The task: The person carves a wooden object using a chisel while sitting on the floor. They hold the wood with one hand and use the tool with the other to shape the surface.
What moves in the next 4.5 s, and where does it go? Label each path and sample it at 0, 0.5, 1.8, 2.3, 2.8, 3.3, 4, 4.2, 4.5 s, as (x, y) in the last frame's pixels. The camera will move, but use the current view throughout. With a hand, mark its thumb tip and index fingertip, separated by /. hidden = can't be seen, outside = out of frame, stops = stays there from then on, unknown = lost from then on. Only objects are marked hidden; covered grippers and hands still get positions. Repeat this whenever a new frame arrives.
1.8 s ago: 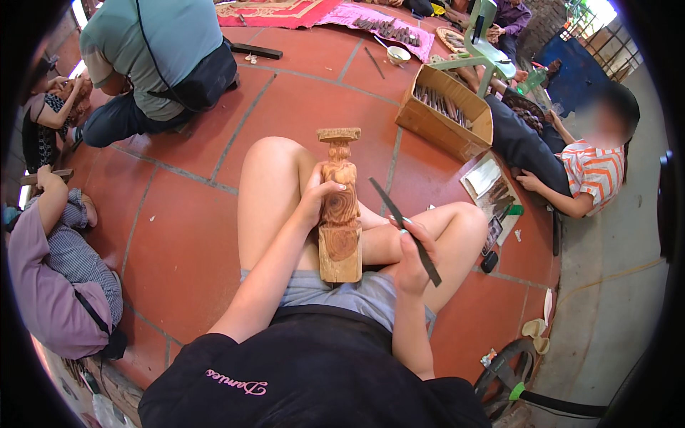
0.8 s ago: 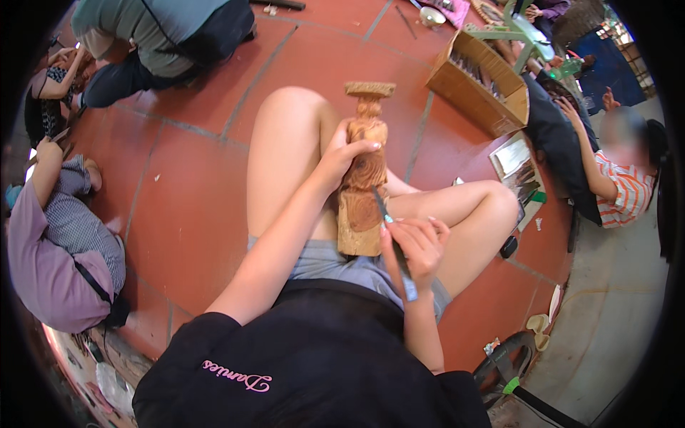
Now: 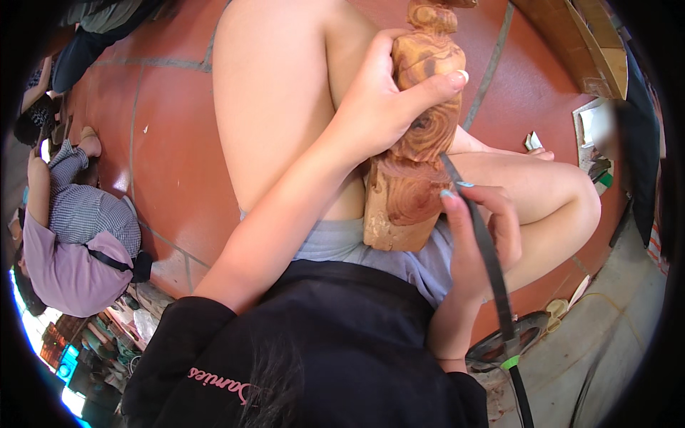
carved wooden figure: (425, 131) (440, 116) (441, 143) (425, 146) (412, 137) (426, 158) (403, 149) (402, 146) (403, 142)
flat metal chisel: (485, 244) (481, 221) (517, 228) (507, 216) (495, 186) (497, 239) (460, 217) (466, 214) (474, 201)
left hand: (463, 80)/(433, 44) (477, 62)/(446, 37) (486, 120)/(448, 56) (472, 107)/(420, 60) (463, 90)/(409, 47) (476, 112)/(424, 67) (446, 102)/(395, 56) (448, 101)/(396, 54) (449, 96)/(396, 49)
right hand: (447, 198)/(469, 194) (455, 186)/(472, 175) (491, 200)/(492, 178) (458, 181)/(460, 174) (447, 155)/(444, 158) (444, 193)/(443, 177) (408, 194)/(420, 180) (413, 195)/(426, 178) (426, 187)/(434, 171)

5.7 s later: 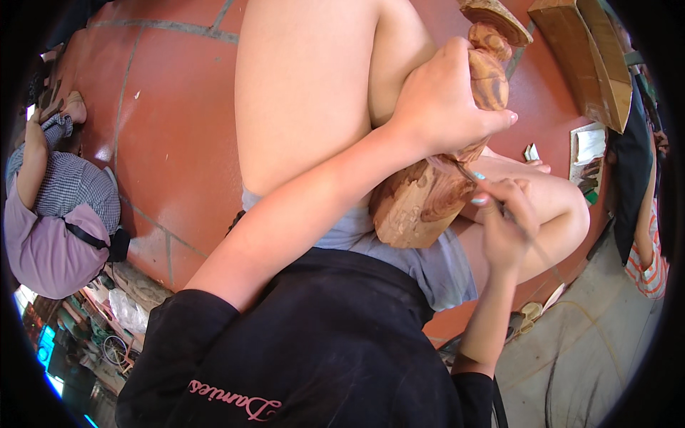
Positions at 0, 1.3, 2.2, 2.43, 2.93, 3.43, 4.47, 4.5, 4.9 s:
carved wooden figure: (457, 146) (435, 153) (453, 145) (448, 147) (464, 139) (464, 146) (460, 151) (459, 151) (452, 155)
flat metal chisel: (505, 211) (459, 255) (495, 220) (500, 209) (511, 239) (508, 236) (508, 224) (507, 241) (500, 256)
left hand: (507, 122)/(468, 63) (488, 124)/(447, 67) (506, 121)/(466, 58) (500, 122)/(461, 61) (518, 120)/(478, 54) (523, 126)/(479, 54) (517, 133)/(478, 64) stops
right hand: (467, 195)/(478, 184) (429, 200)/(436, 188) (457, 197)/(470, 180) (464, 192)/(474, 175) (478, 194)/(486, 179) (477, 202)/(487, 187) (469, 199)/(479, 187) (467, 198)/(476, 187) (455, 197)/(466, 188)

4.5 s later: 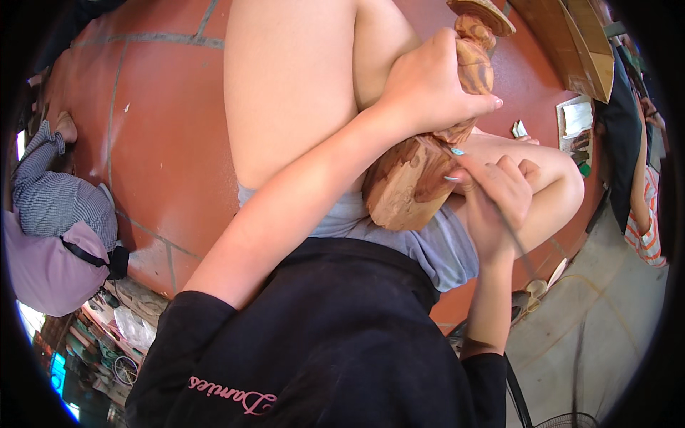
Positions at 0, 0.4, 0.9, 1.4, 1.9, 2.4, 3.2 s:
carved wooden figure: (443, 132) (437, 135) (439, 135) (456, 127) (478, 123) (474, 121) (517, 115)
flat metal chisel: (496, 208) (490, 221) (544, 174) (527, 173) (549, 183) (496, 232) (566, 263)
left hand: (495, 109)/(455, 50) (492, 112)/(452, 52) (490, 110)/(450, 56) (502, 95)/(462, 62) (528, 69)/(494, 55) (517, 57)/(496, 54) (522, 29)/(522, 42)
right hand: (454, 172)/(461, 161) (443, 172)/(452, 162) (508, 150)/(505, 144) (525, 163)/(509, 151) (549, 175)/(536, 164) (481, 208)/(493, 191) (572, 270)/(577, 227)

